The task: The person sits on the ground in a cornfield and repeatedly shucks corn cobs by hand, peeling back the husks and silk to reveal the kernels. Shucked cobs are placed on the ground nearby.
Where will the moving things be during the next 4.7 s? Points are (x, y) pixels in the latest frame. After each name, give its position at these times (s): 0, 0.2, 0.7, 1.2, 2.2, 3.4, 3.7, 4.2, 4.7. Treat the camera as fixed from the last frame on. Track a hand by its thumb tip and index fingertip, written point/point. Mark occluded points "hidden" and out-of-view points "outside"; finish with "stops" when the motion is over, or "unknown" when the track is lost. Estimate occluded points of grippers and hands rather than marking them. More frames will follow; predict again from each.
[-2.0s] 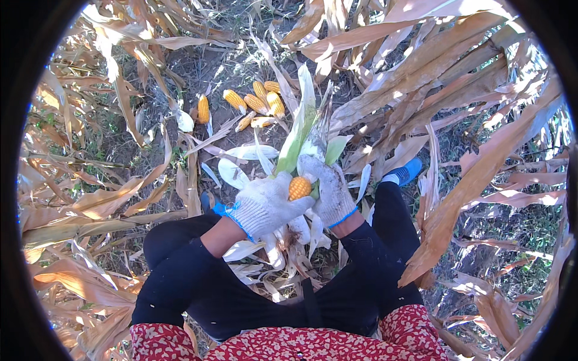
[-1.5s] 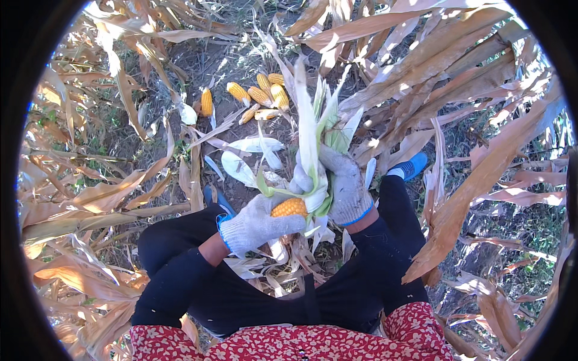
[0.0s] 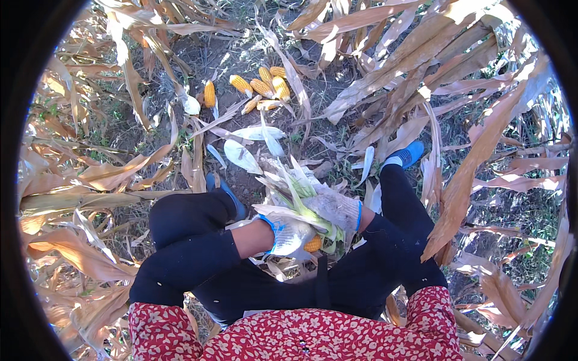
short orange corn cob: (309, 242) (326, 205) (263, 120) (297, 228) hidden hidden hidden hidden hidden
green corn husk: (305, 200) (341, 167) (426, 172) (433, 200) stops
slender yellow corn ear: hidden hidden (308, 189) (308, 189) (308, 189) (309, 204) (332, 229) (306, 207) (309, 204)
left hand: (312, 244)/(321, 222) (329, 228)/(320, 209) (276, 149)/(263, 129) (294, 255)/(296, 229) (190, 92)/(175, 83) (298, 202)/(296, 184) (320, 243)/(322, 227) (301, 201)/(304, 203) (277, 188)/(281, 184)
right hand: (307, 200)/(297, 187) (337, 170)/(337, 159) (426, 175)/(440, 158) (306, 243)/(306, 225) (361, 186)/(365, 183) (330, 200)/(331, 196) (342, 237)/(339, 233) (310, 231)/(325, 211) (299, 232)/(315, 216)

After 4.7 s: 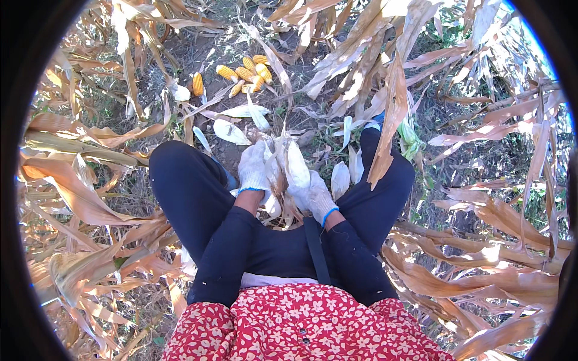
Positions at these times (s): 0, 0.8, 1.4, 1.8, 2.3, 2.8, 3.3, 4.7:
slender yellow corn ear: (296, 168) (294, 172) (315, 166) (330, 171) (305, 173) (279, 195) (274, 175) (301, 179)
pale dry corn husk: (284, 162) (281, 163) (280, 164) (267, 173) (238, 164) stops
left hand: (265, 144)/(268, 144) (279, 165)/(279, 170) (283, 167)/(290, 163) (249, 173)/(251, 168) (236, 177)/(229, 174) (262, 156)/(273, 165) (249, 157)/(255, 157) (299, 207)/(296, 203)
right hand: (289, 187)/(303, 174) (283, 181)/(300, 171) (312, 164)/(302, 163) (348, 162)/(340, 159) (293, 172)/(301, 169) (268, 199)/(264, 193) (273, 189)/(291, 171) (305, 161)/(306, 163)

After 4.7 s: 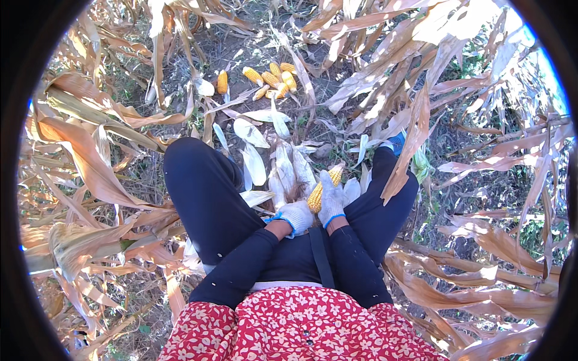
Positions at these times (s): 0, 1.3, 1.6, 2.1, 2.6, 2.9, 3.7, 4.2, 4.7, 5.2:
slender yellow corn ear: (324, 189) (309, 154) (283, 67) (244, 39) stops
plump yellow corn ear: (303, 171) (303, 171) (303, 171) (303, 169) (298, 162) (301, 159) (292, 145) (286, 126) (282, 117) (283, 159)
white dry corn husk: hidden hidden hidden hidden hidden hidden (279, 72) (250, 52) (253, 46) (275, 74)
left hand: (311, 216)/(308, 212) (272, 214)/(267, 204) (250, 175)/(250, 173) (282, 175)/(286, 170) (283, 163)/(283, 156) (286, 143)/(286, 137) (296, 113)/(301, 123) (278, 83)/(284, 98) (282, 80)/(287, 97) (291, 111)/(295, 123)
right hand: (325, 172)/(325, 175) (309, 147)/(309, 151) (315, 95)/(314, 94) (305, 186)/(315, 179) (305, 182)/(313, 179) (309, 178)/(310, 174) (320, 110)/(327, 101) (289, 190)/(297, 193) (359, 143)/(369, 126) (278, 189)/(290, 169)

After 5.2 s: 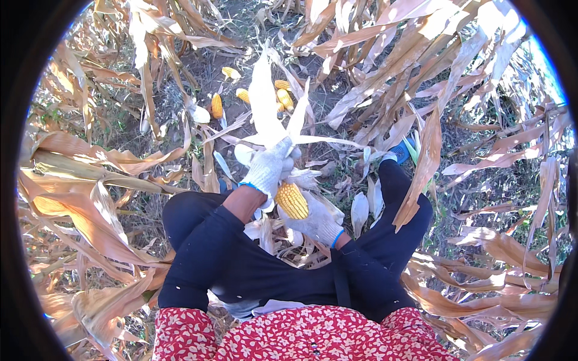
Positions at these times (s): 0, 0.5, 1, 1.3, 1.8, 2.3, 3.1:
plump yellow corn ear: (290, 199) (283, 147) (278, 100) (234, 78) stops
white dry corn husk: (269, 108) (314, 223) (263, 249) (244, 230) (244, 230) hidden hidden
unshucked pale corn ear: (288, 222) (288, 222) (288, 222) (288, 222) hidden hidden (308, 155)
left hand: (290, 141)/(295, 153) (283, 232)/(278, 231) (259, 239)/(259, 235) (245, 167)/(250, 146) (230, 180)/(231, 149) (243, 180)/(246, 153) (272, 168)/(271, 149)
right hand: (285, 219)/(294, 196) (306, 217)/(308, 212) (311, 128)/(317, 119) (275, 205)/(284, 194) (252, 241)/(256, 233) (262, 221)/(265, 218) (309, 166)/(306, 157)

